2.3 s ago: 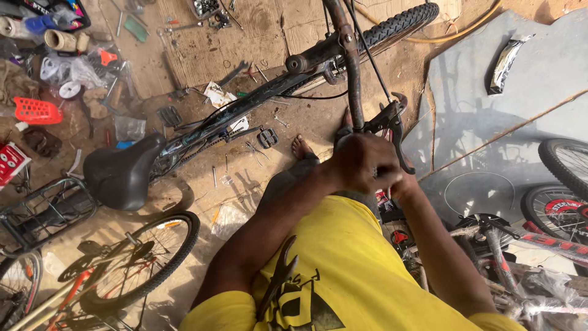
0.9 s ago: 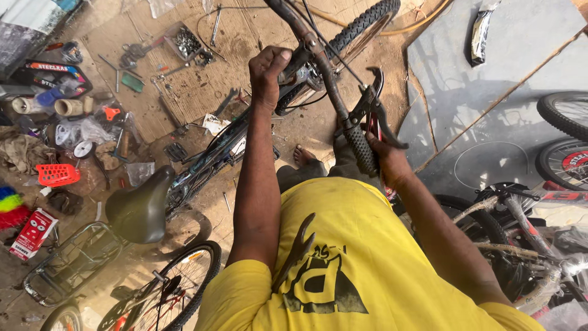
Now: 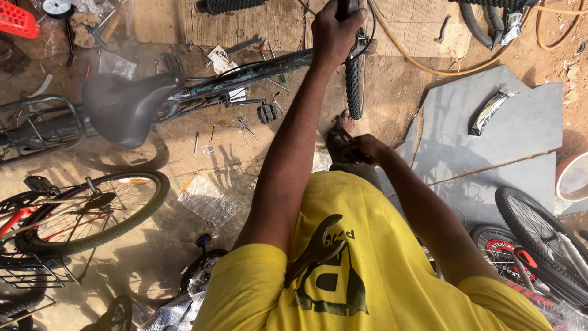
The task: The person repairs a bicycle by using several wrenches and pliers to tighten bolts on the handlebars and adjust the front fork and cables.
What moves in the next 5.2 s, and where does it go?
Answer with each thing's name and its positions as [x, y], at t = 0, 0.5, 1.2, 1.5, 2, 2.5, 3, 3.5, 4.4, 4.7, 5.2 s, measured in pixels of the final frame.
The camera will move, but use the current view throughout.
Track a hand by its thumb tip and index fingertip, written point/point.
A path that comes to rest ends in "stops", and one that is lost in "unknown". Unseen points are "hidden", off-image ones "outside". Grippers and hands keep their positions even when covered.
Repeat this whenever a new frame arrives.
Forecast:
black bicycle with rear rack: [230, 81] [231, 76] [244, 72] [244, 72] [244, 72] [256, 70] stops
large open-ended spanner: [312, 251] [312, 251] [349, 112] [362, 77] [373, 109] [390, 49] [387, 46] [348, 69] [371, 55] [353, 72] [352, 86]
left hand: [363, 10]/[353, 17] [364, 10]/[355, 11] [318, 86]/[334, 107] [347, 103]/[347, 108] [364, 110]/[359, 102] [274, 15]/outside [268, 11]/[260, 1] outside [268, 10]/outside [266, 2]/outside [266, 0]/outside
right hand: [347, 143]/[345, 145] [354, 218]/[322, 200] [371, 103]/[375, 90] [368, 76]/[371, 75] [367, 124]/[368, 118] [397, 66]/[393, 64] [387, 65]/[394, 68] [338, 68]/[342, 67] [366, 62]/[360, 77] [349, 66]/[340, 80] [346, 68]/[341, 83]

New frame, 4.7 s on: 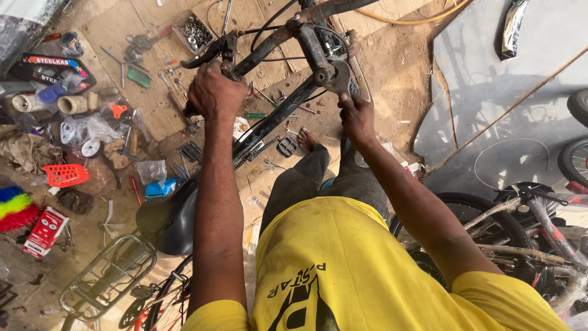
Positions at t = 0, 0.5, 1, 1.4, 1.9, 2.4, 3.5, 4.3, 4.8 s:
black bicycle with rear rack: [257, 133] [257, 136] [256, 131] [256, 139] [255, 139] [255, 132] [253, 131] [254, 133] [268, 139]
large open-ended spanner: [347, 103] [352, 120] [314, 116] [337, 104] [348, 105] [338, 109] [304, 113] [448, 143] [473, 131]
left hand: [240, 84]/[225, 79] [239, 84]/[224, 82] [238, 76]/[223, 77] [240, 86]/[224, 84] [242, 88]/[223, 85] [231, 77]/[218, 77] [227, 43]/[208, 45] [379, 102]/[373, 97] outside
right hand: [341, 94]/[339, 108] [338, 100]/[341, 113] [315, 110]/[311, 115] [333, 100]/[326, 106] [340, 97]/[340, 111] [328, 114]/[331, 121] [286, 134]/[283, 146] [413, 154]/[406, 160] [451, 150]/[446, 160]

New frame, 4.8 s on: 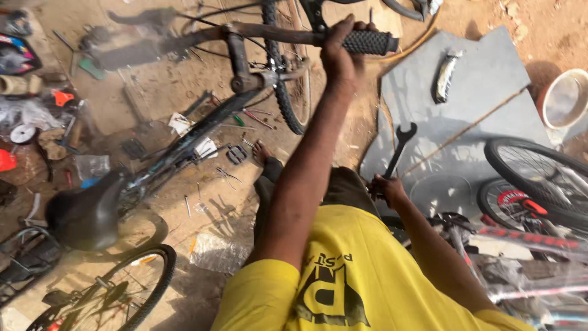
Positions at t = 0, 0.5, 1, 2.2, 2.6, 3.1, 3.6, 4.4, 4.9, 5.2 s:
black bicycle with rear rack: [193, 136] [207, 147] [207, 148] [220, 176] [241, 172] [242, 165] [253, 179] [223, 178] [157, 168] [154, 166]
large open-ended spanner: [395, 158] [440, 146] [409, 147] [426, 153] [440, 115] [468, 55] outside outside [46, 6] [43, 11]
left hand: [355, 25]/[357, 23] [321, 192]/[322, 188] [366, 71]/[367, 77] [302, 226]/[290, 210] [369, 176]/[347, 181] [335, 198]/[322, 199] [338, 203]/[334, 213] [315, 212]/[313, 226] [205, 230]/[206, 243] [230, 218]/[218, 231]
right hand: [376, 172]/[372, 181] [417, 157]/[413, 165] [394, 163]/[393, 171] [408, 175]/[405, 179] [440, 141]/[438, 142] [450, 79]/[440, 74] outside [255, 17]/[248, 11] [63, 28]/[66, 21] [67, 33]/[68, 22]

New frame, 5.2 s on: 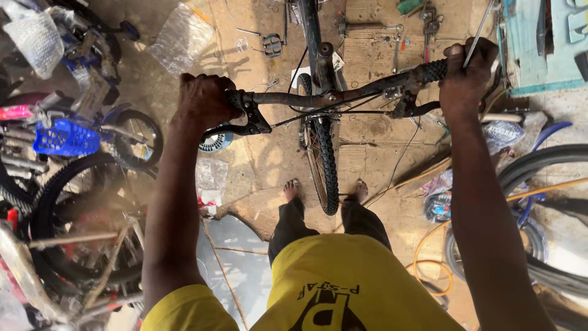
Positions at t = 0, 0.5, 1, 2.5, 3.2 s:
black bicycle with rear rack: [314, 51] [340, 66] [323, 84] [352, 115] [336, 130]
large open-ended spanner: [477, 39] [460, 33] [421, 46] [494, 82] [452, 251]
left hand: [241, 112]/[230, 93] [342, 144]/[320, 128] [310, 150]/[286, 148] [337, 150]/[314, 148] [334, 143]/[309, 145]
right hand: [454, 47]/[460, 51] [446, 64]/[445, 66] [407, 75]/[406, 76] [480, 100]/[473, 92] [438, 254]/[443, 268]

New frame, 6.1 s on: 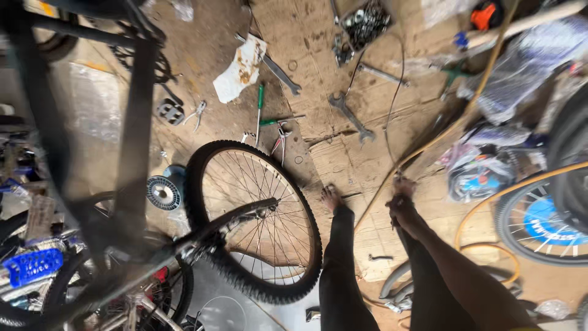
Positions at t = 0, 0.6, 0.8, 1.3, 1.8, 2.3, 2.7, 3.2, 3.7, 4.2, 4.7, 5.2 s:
black bicycle with rear rack: [110, 184] [124, 258] [104, 296] [86, 320] [103, 300] [106, 293] [104, 299] [98, 305] [100, 297] [110, 281] [108, 281] [93, 299]
red Y-shaped hex wrench: [397, 200] [402, 259] [330, 315] outside outside outside outside outside outside outside outside outside
left hand: [168, 257]/[141, 262] [126, 330]/outside outside outside outside outside outside outside outside outside outside outside
right hand: [385, 206]/[383, 203] [395, 251]/[386, 243] [335, 319]/[326, 309] outside outside outside outside outside outside outside outside outside

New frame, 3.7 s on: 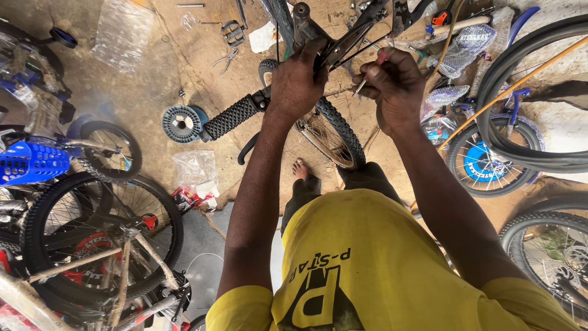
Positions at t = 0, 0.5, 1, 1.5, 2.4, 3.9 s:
red Y-shaped hex wrench: [377, 64] [372, 72] [366, 72] [358, 73] [361, 71] [344, 80]
left hand: [325, 65]/[323, 41] [315, 62]/[313, 33] [316, 64]/[315, 33] [316, 69]/[322, 45] [316, 79]/[319, 61] [312, 80]/[314, 54]
right hand: [374, 68]/[379, 58] [368, 71]/[377, 71] [361, 70]/[366, 67] [351, 70]/[356, 62] [352, 60]/[347, 60] [362, 44]/[358, 35]

